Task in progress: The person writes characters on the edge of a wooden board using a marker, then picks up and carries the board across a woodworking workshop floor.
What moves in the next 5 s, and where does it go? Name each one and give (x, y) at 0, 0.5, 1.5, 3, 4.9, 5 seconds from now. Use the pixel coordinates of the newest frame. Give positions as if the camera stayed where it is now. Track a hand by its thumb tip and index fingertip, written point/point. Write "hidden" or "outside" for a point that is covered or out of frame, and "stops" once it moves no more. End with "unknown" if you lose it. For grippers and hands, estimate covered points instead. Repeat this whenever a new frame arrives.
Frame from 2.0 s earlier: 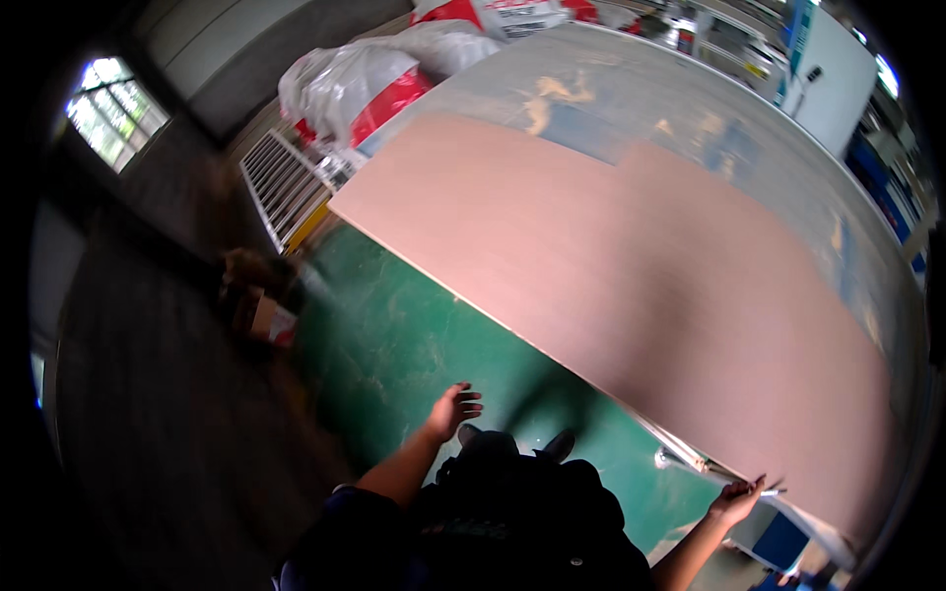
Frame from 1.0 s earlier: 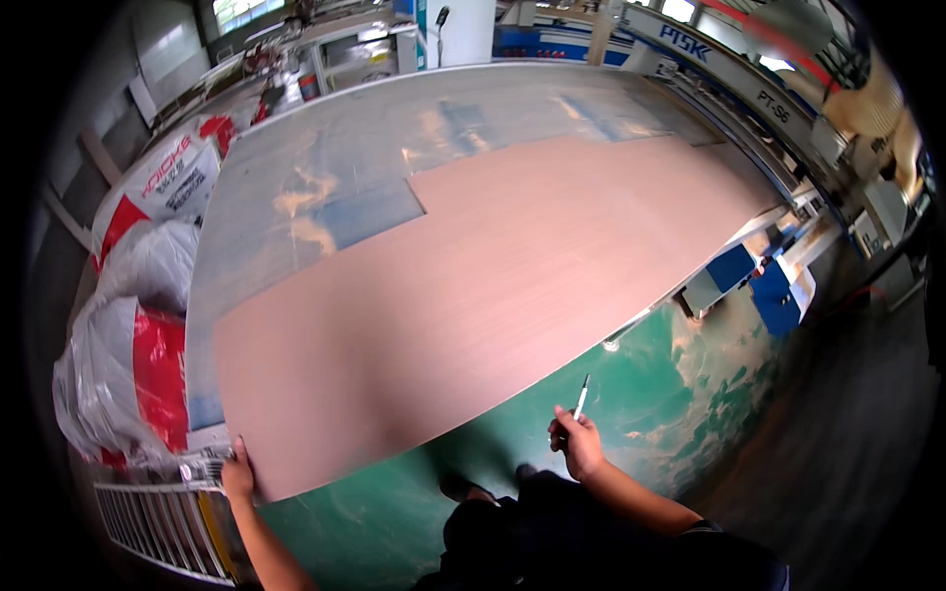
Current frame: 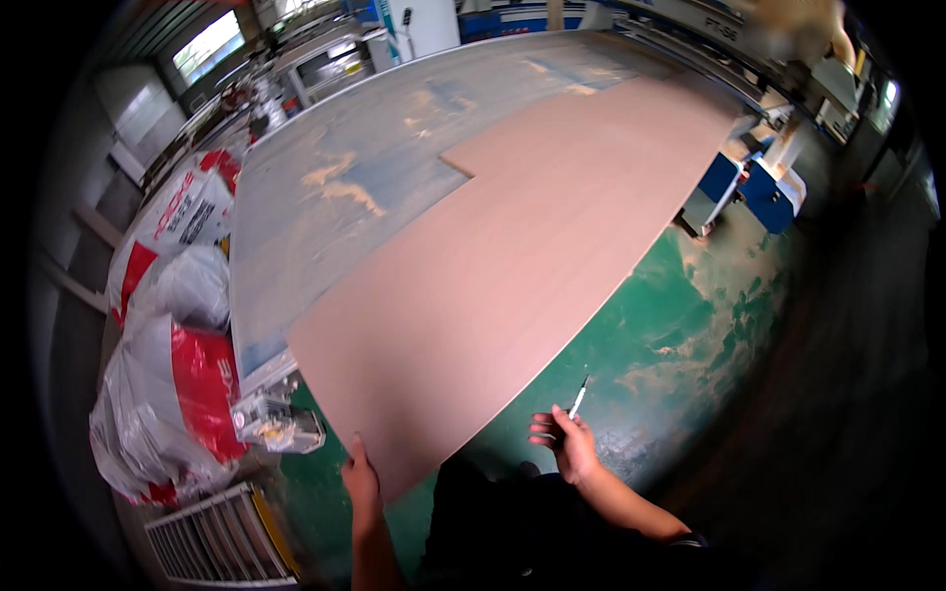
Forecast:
large notched wooden board: (517, 244) (508, 261) (473, 227) stops
marker pen: (576, 403) (549, 421) (253, 460) (197, 289) (308, 150) (311, 151)
left hand: (357, 439)/(370, 443) (335, 450)/(350, 455) (247, 471)/(252, 470) (198, 374)/(204, 384) (304, 151)/(308, 152) (308, 152)/(313, 151)
right hand: (559, 407)/(553, 414) (537, 420)/(532, 427) (255, 457)/(252, 451) (200, 284)/(203, 285) (224, 184)/(226, 186) (223, 188)/(225, 189)

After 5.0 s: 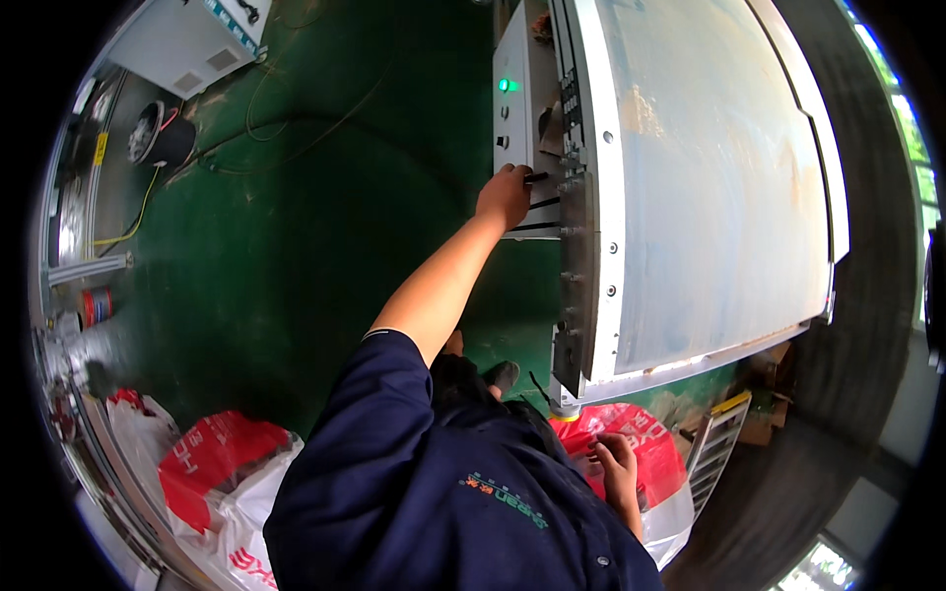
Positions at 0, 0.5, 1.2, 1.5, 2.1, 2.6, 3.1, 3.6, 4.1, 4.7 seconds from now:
large notched wooden board: (828, 155) (828, 155) (828, 155) (828, 155) (828, 155) (828, 155) (828, 155) (833, 147) (827, 132) (832, 139)
left hand: (529, 186)/(528, 173) (412, 343)/(403, 330) (465, 393)/(462, 391) (587, 417)/(582, 412) (726, 395)/(719, 392) (791, 340)/(787, 338) (821, 278)/(811, 268) (828, 257)/(817, 250) (829, 253)/(817, 256) (826, 248)/(819, 249)
right hand: (598, 446)/(597, 439) (592, 440)/(592, 433) (570, 483)/(572, 477) (603, 491)/(604, 486) (697, 461)/(698, 458) (796, 397)/(796, 395) (847, 299)/(849, 296) (843, 227)/(846, 227) (834, 214)/(831, 219) (840, 227)/(836, 233)

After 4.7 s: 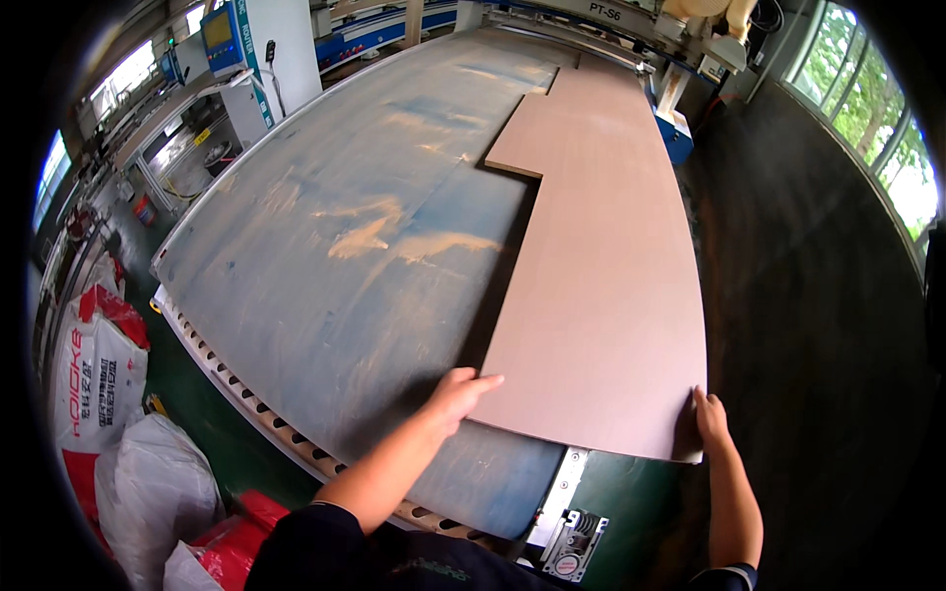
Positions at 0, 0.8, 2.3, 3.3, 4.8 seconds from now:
large notched wooden board: (599, 199) (531, 216) (460, 287) (448, 302) (398, 282)
left hand: (498, 375)/(497, 384) (294, 445)/(304, 442) (252, 499)/(248, 503) (257, 508)/(249, 510) (279, 551)/(271, 561)
right hand: (698, 388)/(698, 406) (563, 518)/(570, 527) outside outside outside

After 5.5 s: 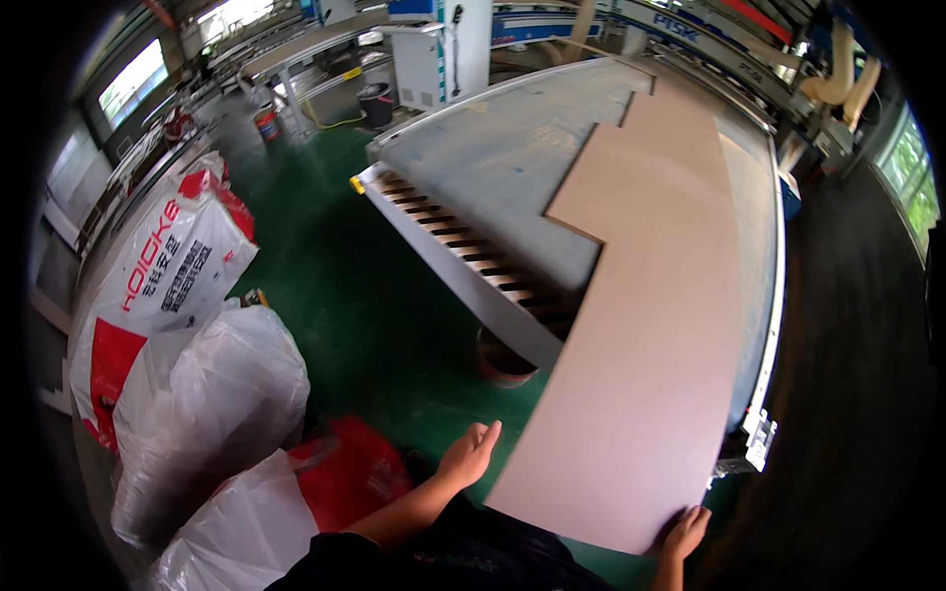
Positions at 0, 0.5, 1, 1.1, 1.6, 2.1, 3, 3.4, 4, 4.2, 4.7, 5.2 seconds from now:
large notched wooden board: (665, 214) (672, 177) (672, 177) (672, 177) (672, 177) (672, 177) (672, 177) (672, 177) (618, 41) (615, 40) (611, 38) (574, 20)
narrow wooden strip: (613, 55) (613, 55) (613, 55) (613, 55) (613, 55) (613, 55) (613, 55) (613, 55) (597, 62) (596, 60) (584, 49) (543, 31)
left hand: (493, 425)/(483, 439) (357, 367)/(357, 385) (297, 424)/(296, 425) (288, 410)/(294, 413) (270, 272)/(269, 276) (297, 195)/(299, 196) (472, 69)/(471, 72) (517, 47)/(515, 55) (552, 43)/(550, 47) (553, 43)/(551, 46) (543, 29)/(539, 31) (499, 21)/(496, 25)
right hand: (698, 509)/(697, 512) (520, 383)/(535, 361) (373, 277)/(377, 267) (330, 229)/(333, 221) (349, 211)/(358, 210) (388, 218)/(391, 227) (464, 143)/(463, 148) (529, 109)/(527, 111) (569, 58)/(569, 62) (577, 52)/(574, 56) (564, 41)/(561, 41) (522, 31)/(520, 33)

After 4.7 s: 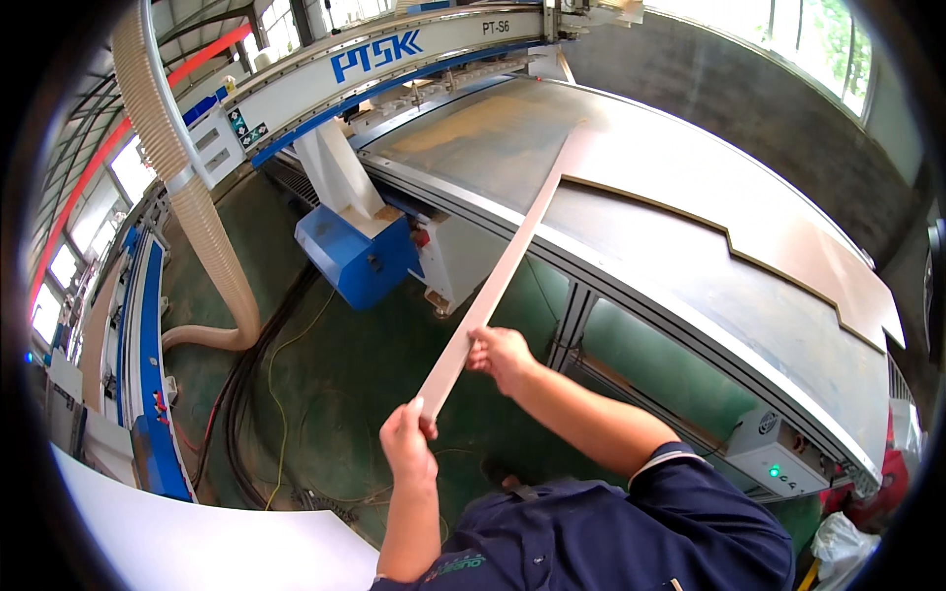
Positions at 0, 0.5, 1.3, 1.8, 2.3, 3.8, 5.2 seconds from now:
large notched wooden board: (754, 214) (792, 276) (804, 306) (754, 250) (702, 228) (702, 228) (711, 225)
narrow wooden strip: (500, 278) (528, 410) (530, 439) (506, 412) (528, 431) (442, 367) (442, 367)
left hand: (412, 400)/(422, 419) outside outside outside outside (536, 452)/(513, 454) (482, 456)/(482, 461)
right hand: (471, 331)/(476, 344) (496, 498)/(501, 504) (563, 500)/(564, 485) (597, 236)/(596, 223) (592, 235)/(591, 224) (591, 237)/(589, 227) (601, 232)/(602, 227)

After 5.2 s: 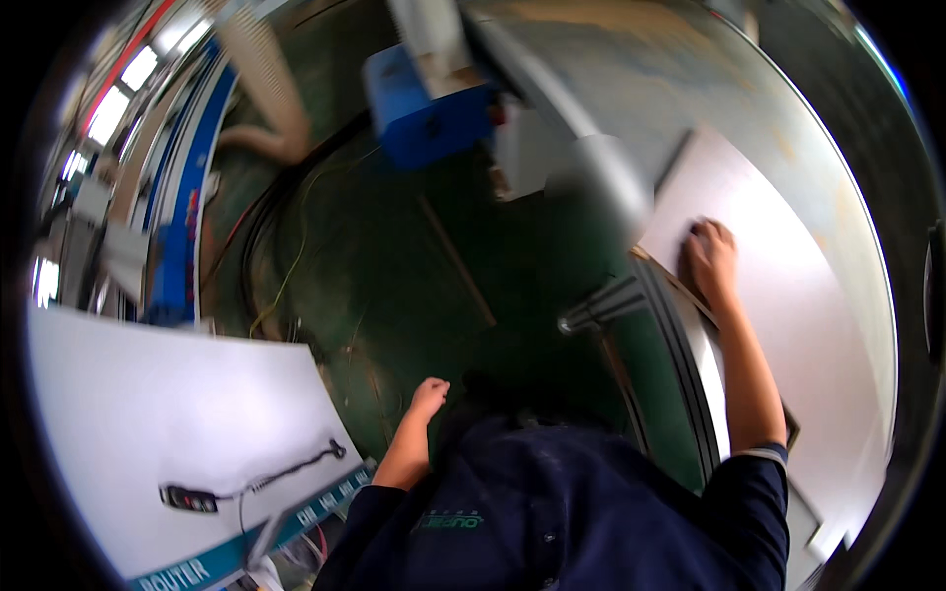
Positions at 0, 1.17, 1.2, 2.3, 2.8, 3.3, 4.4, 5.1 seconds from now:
large notched wooden board: (813, 325) hidden hidden (882, 438) (882, 438) (882, 438) hidden hidden
narrow wooden strip: (457, 260) (472, 272) (470, 271) (459, 364) (420, 584) outside outside outside
left hand: (446, 384)/(445, 387) (537, 573)/(549, 580) (536, 571)/(548, 577) (587, 519)/(591, 513) outside outside outside outside
right hand: (694, 236)/(699, 227) (497, 306)/(507, 296) (496, 307)/(506, 296) (442, 367)/(452, 352) (414, 572)/(423, 566) outside/(420, 585) outside outside

